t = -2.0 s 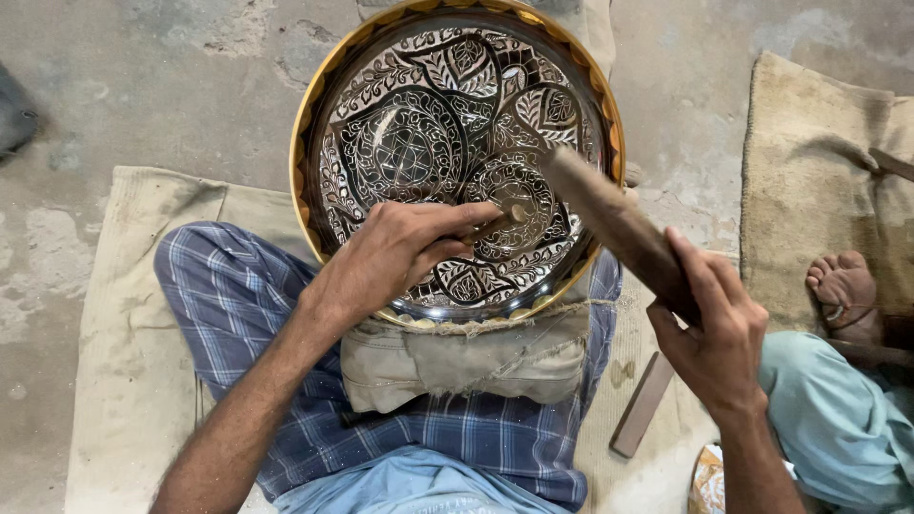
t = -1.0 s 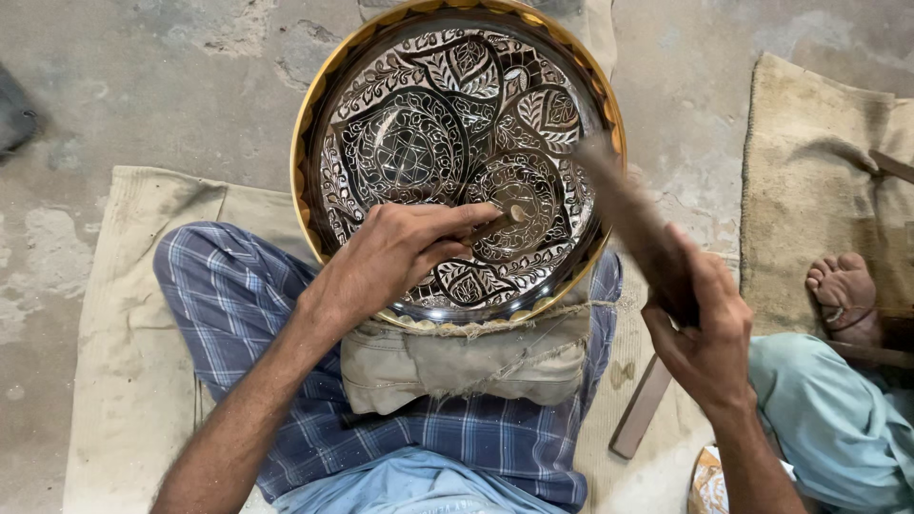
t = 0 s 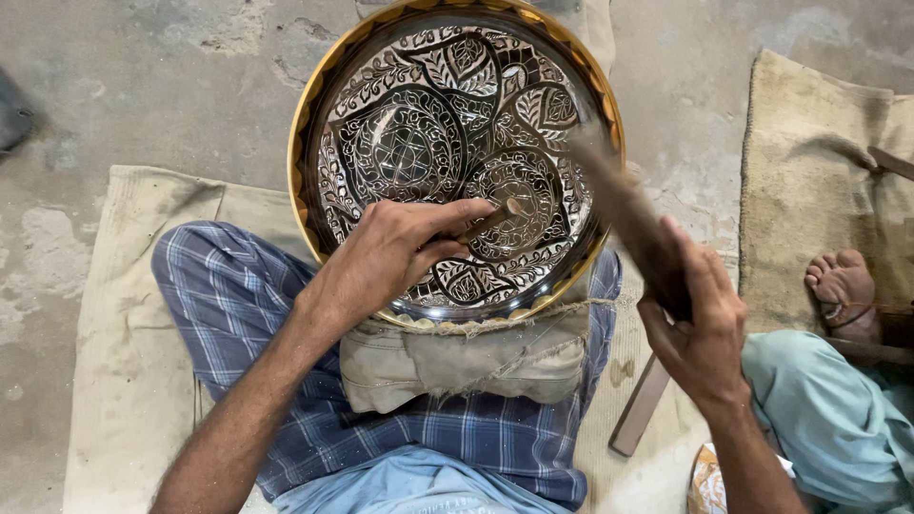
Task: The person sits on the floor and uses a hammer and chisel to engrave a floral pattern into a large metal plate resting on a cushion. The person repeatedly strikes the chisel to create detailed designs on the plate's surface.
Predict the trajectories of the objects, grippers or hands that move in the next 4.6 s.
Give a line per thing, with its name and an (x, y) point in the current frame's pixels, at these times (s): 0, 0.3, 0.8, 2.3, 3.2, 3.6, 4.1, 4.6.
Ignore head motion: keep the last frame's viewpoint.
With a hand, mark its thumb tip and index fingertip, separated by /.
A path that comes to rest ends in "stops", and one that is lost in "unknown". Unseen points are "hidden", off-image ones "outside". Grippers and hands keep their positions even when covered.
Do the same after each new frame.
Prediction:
wooden mallet stick: (638, 228) (628, 244) (632, 234) (642, 241) (613, 238) (603, 237) (606, 243) (653, 234)
right hand: (647, 299)/(662, 228) (642, 298)/(670, 232) (653, 291)/(671, 228) (642, 296)/(673, 231) (650, 308)/(662, 239) (652, 302)/(660, 234) (644, 300)/(660, 240) (656, 302)/(682, 232)

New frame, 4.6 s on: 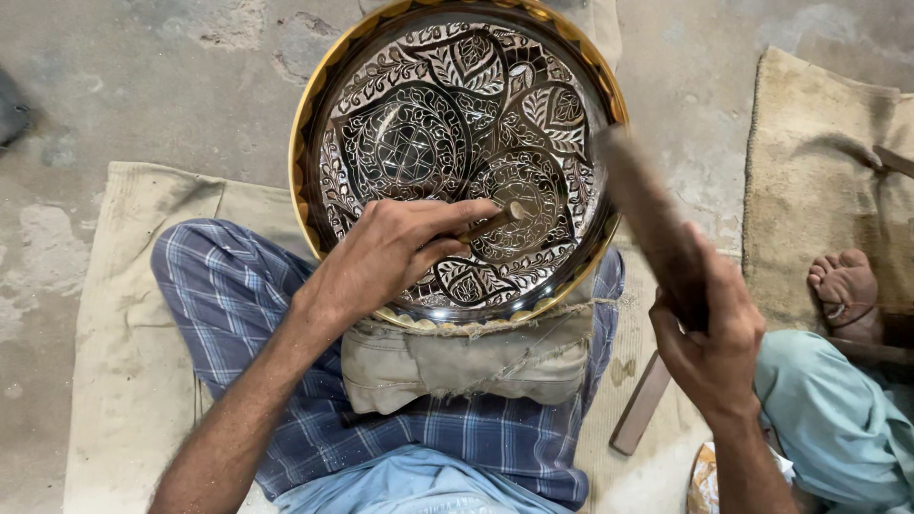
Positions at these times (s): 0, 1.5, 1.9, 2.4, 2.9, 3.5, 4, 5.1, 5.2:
wooden mallet stick: (657, 231) (679, 215) (608, 239) (606, 249) (614, 258) (624, 253) (779, 330) (664, 188) (577, 218)
right hand: (659, 300)/(687, 229) (661, 297)/(697, 229) (663, 309)/(666, 237) (658, 310)/(670, 243) (644, 326)/(665, 256) (639, 315)/(665, 250) (649, 340)/(693, 309) (621, 287)/(660, 250) (624, 293)/(651, 247)

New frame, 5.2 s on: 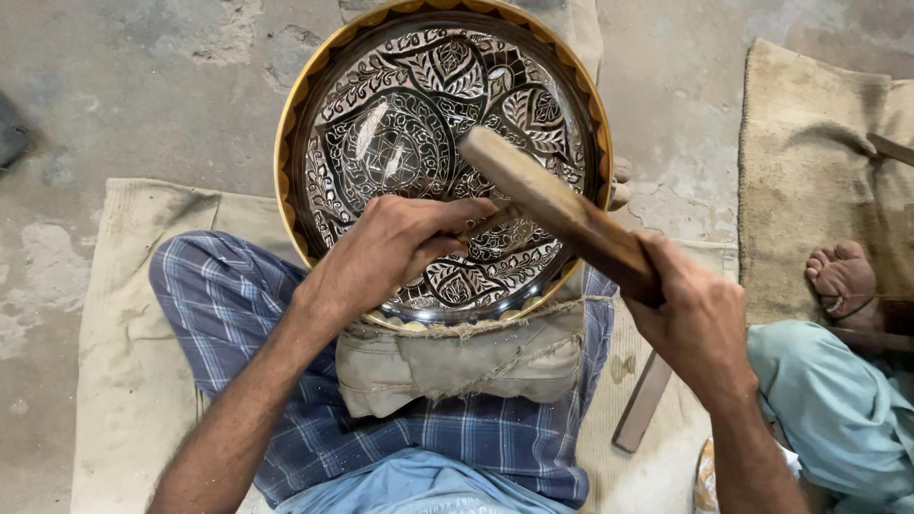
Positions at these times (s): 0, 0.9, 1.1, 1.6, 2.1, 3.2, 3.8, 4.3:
wooden mallet stick: (564, 214) (643, 196) (647, 197) (647, 218) (642, 219) (590, 255) (635, 227) (614, 238)
right hand: (615, 287)/(638, 239) (626, 281)/(656, 213) (627, 289)/(651, 218) (622, 297)/(653, 237) (629, 285)/(665, 242) (626, 299)/(646, 255) (641, 287)/(663, 242) (647, 290)/(665, 247)

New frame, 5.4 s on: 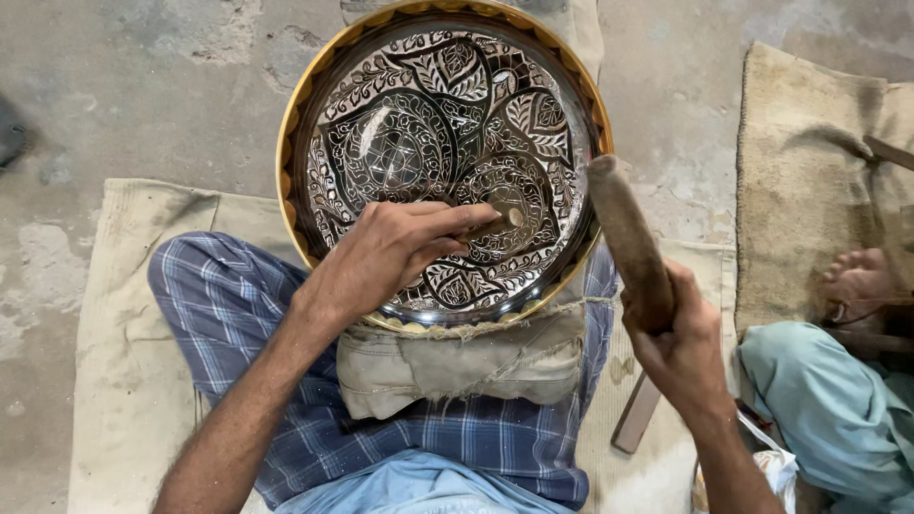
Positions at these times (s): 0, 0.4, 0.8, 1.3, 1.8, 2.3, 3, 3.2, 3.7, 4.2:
small metal chisel: (491, 227) (455, 208) (488, 216) stops
wooden mallet stick: (631, 246) (628, 254) (760, 295) (667, 211) (604, 221) (609, 231) (650, 219) (631, 222) (596, 239) (600, 229)
left hand: (459, 254)/(494, 217) (449, 228)/(466, 193) (471, 240)/(496, 201) (476, 252)/(503, 201) stops
right hand: (632, 313)/(651, 262) (627, 320)/(647, 277) (566, 337)/(590, 322) (612, 302)/(631, 285) (618, 287)/(656, 238) (644, 292)/(662, 231) (644, 281)/(669, 225) (648, 286)/(663, 226) stops

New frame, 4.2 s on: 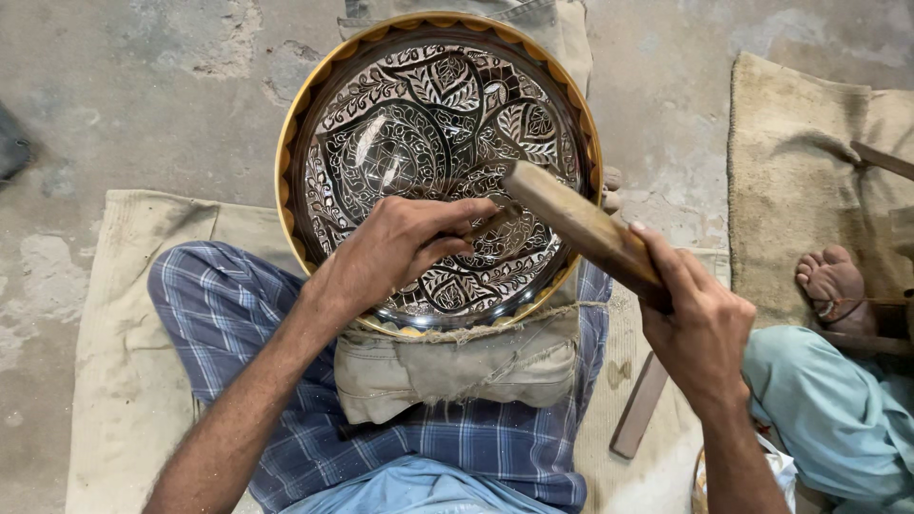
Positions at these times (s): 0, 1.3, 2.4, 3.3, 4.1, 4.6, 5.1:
wooden mallet stick: (594, 236) (665, 205) (594, 235) (618, 227) (622, 222) (603, 230) (604, 231)
right hand: (642, 289)/(650, 232) (640, 277)/(659, 222) (648, 281)/(663, 222) (631, 285)/(658, 228) (648, 287)/(669, 227) (645, 276)/(659, 231) (659, 288)/(659, 227)

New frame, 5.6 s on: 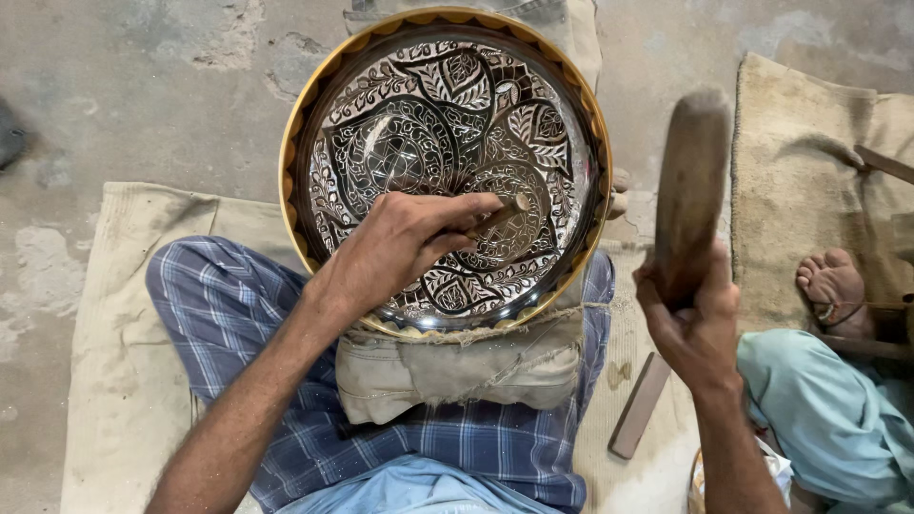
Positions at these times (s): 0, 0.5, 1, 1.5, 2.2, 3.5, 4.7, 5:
wooden mallet stick: (688, 200) (662, 218) (598, 235) (597, 230) (602, 235) (659, 221) (626, 231) (627, 234)
right hand: (644, 275)/(673, 220) (638, 284)/(663, 234) (654, 281)/(661, 225) (650, 280)/(654, 229) (661, 279)/(667, 227) (659, 278)/(687, 230) (651, 281)/(668, 237) (650, 287)/(667, 232)

